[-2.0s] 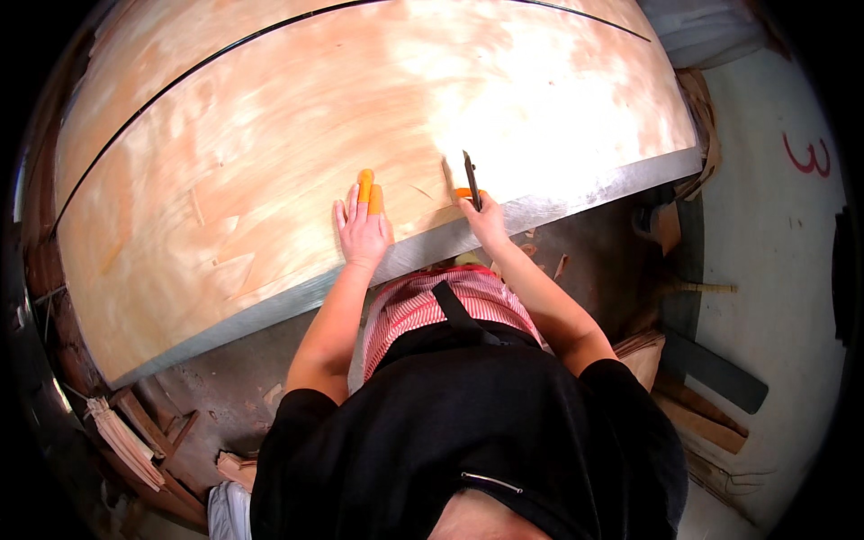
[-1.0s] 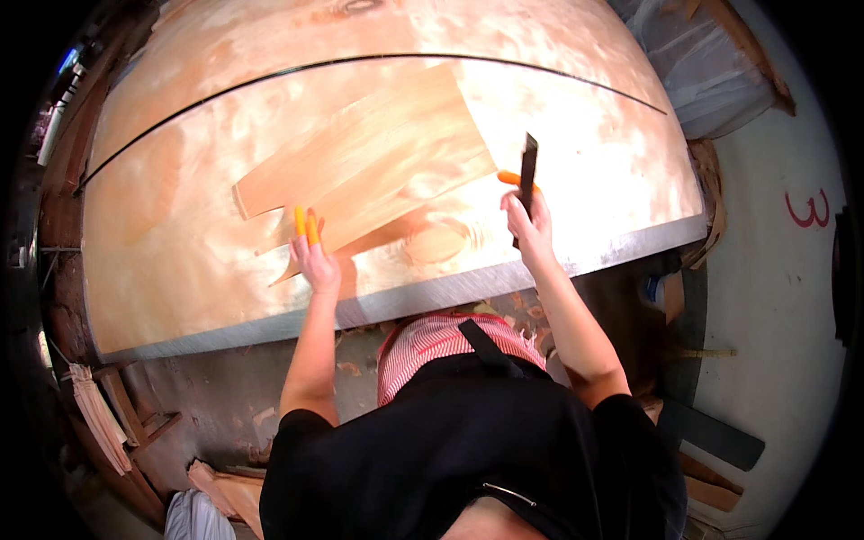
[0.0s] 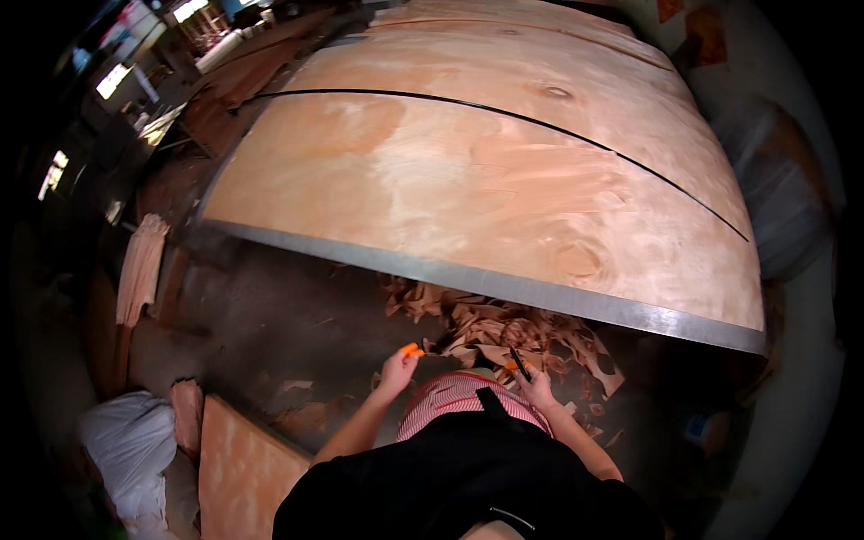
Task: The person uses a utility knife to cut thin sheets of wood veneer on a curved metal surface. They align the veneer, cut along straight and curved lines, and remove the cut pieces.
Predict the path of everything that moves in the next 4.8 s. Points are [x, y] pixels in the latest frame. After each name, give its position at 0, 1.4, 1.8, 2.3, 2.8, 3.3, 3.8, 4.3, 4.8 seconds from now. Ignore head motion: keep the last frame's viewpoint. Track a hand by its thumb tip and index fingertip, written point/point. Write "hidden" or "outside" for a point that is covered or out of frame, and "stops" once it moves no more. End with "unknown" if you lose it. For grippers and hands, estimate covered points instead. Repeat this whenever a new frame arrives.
black utility knife: [521, 366] [427, 324] [424, 324] [437, 327] [491, 311] [542, 346] [605, 328] [596, 291] [601, 304]
white tape strip: hidden [162, 65] [153, 76] [221, 124] [368, 229] [521, 339] [588, 322] [584, 287] [594, 299]
left hand: [415, 356]/[413, 346] [146, 55]/[153, 53] [137, 68]/[144, 69] [216, 161]/[213, 163] [469, 283]/[475, 288] [510, 303]/[512, 287] [573, 302]/[580, 280] [569, 302]/[577, 275] [575, 311]/[577, 293]
right hand: [516, 374]/[515, 375] [420, 330]/[422, 332] [420, 332]/[425, 335] [431, 336]/[431, 334] [463, 316]/[471, 305] [526, 350]/[524, 351] [591, 330]/[587, 331] [585, 296]/[584, 301] [599, 315]/[601, 320]

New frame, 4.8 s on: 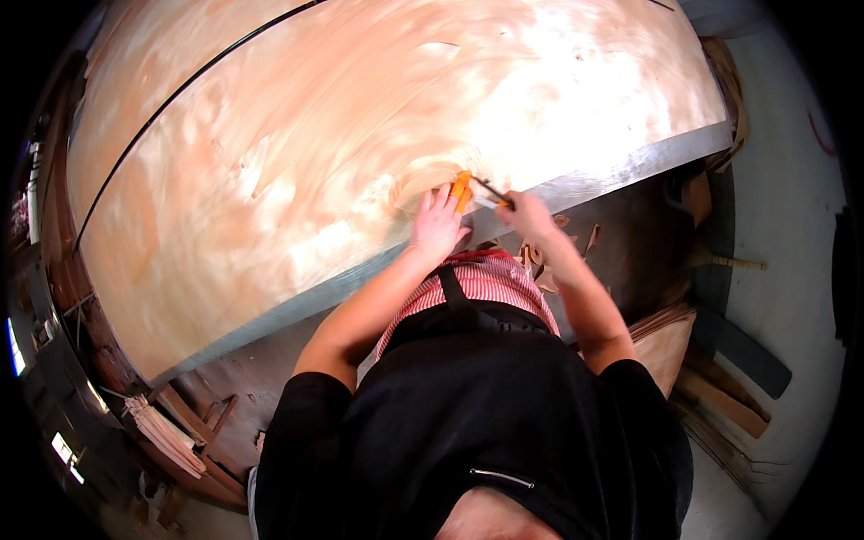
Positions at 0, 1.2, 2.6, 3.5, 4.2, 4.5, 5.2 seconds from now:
black utility knife: [495, 193] [412, 191] [441, 180] [502, 227] [463, 208] [471, 265] [541, 172]
large wood veneer sheet: [331, 101] [331, 101] [331, 101] [331, 101] [297, 102] [280, 128] [235, 133]
white tape strip: [482, 198] [413, 202] [447, 204] stops
oval veneer cutout: hidden hidden hidden hidden [424, 192] [428, 251] [430, 241]
left hand: [465, 232]/[456, 204] [424, 250]/[400, 210] [454, 236]/[441, 203] [357, 243]/[354, 229] [329, 225]/[328, 220] [330, 239]/[324, 226] [239, 298]/[246, 290]
right hand: [499, 212]/[506, 211] [428, 204]/[435, 196] [452, 195]/[456, 179] [513, 240]/[515, 223] [478, 228]/[478, 211] [479, 276]/[481, 259] [532, 151]/[529, 158]

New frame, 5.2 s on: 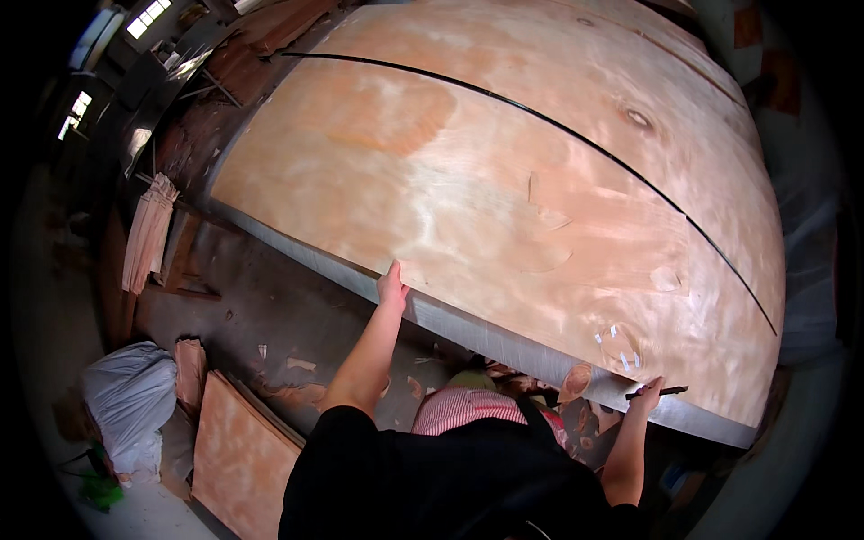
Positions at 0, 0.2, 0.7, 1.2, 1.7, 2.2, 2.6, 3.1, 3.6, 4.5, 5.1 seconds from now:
black utility knife: [656, 393] [659, 392] [654, 398] [642, 354] [623, 297] [691, 246] [701, 220] [703, 206] [697, 199] [706, 245] [698, 255]
small jagged veneer strip: [607, 243] [607, 243] [607, 243] [607, 243] [607, 243] [627, 168] [641, 165] [701, 172] [670, 161] [632, 202] [630, 197]
large wood veneer sheet: [540, 175] [539, 164] [578, 183] [583, 193] [576, 144] [564, 121] [581, 118] [584, 134] stops
long thin black rod: [567, 131] [567, 131] [567, 131] [567, 131] [567, 131] [567, 131] [567, 131] [589, 161] [584, 88] [591, 43] [591, 43]
left hand: [395, 258]/[401, 261] [400, 259]/[405, 257] [376, 295]/[383, 296] [407, 326]/[402, 339] [493, 172]/[492, 178] [518, 143]/[508, 115] [487, 186]/[482, 152] [520, 106]/[528, 91] [534, 52]/[526, 46] [583, 166]/[580, 170] [592, 148]/[589, 146]
right hand: [663, 376]/[656, 379] [665, 374]/[657, 371] [654, 385]/[650, 391] [635, 348]/[628, 351] [621, 284]/[614, 284] [683, 236]/[675, 239] [694, 209]/[687, 212] [691, 195]/[683, 195] [687, 190]/[678, 193] [697, 241]/[692, 237] [688, 244]/[687, 248]

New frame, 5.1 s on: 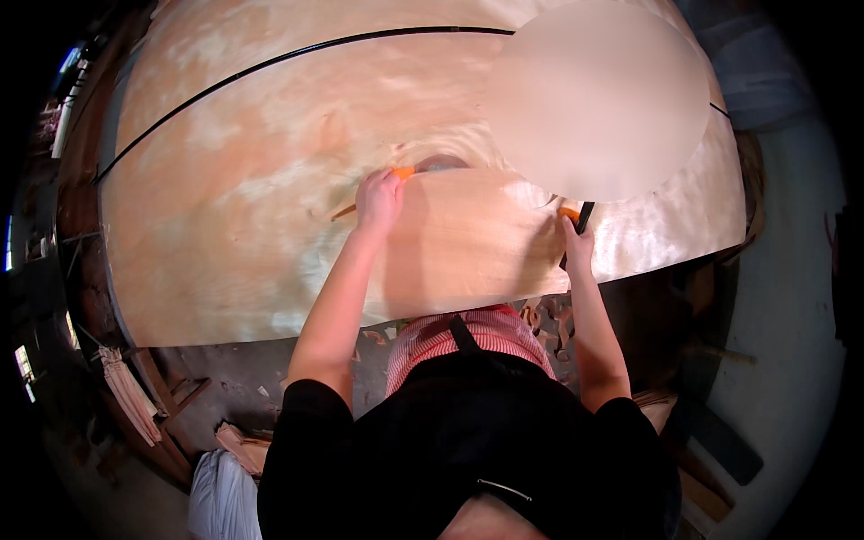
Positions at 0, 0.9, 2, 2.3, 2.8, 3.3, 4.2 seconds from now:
black utility knife: [581, 227] [607, 204] [503, 183] [489, 166] [478, 171] [508, 206] [495, 209]
small jagged veneer strip: [466, 236] [478, 222] [446, 205] [437, 203] [438, 212] [444, 222] [468, 236]
left hand: [401, 182]/[398, 180] [440, 207]/[421, 175] [403, 189]/[381, 168] [402, 190]/[381, 169] [403, 187]/[381, 166] [403, 186]/[381, 164] [399, 191]/[355, 161]
right hand: [566, 219]/[566, 218] [587, 206]/[593, 206] [528, 173]/[518, 177] [519, 152]/[500, 156] [497, 175]/[500, 172] [518, 227]/[519, 220] [520, 215]/[524, 207]

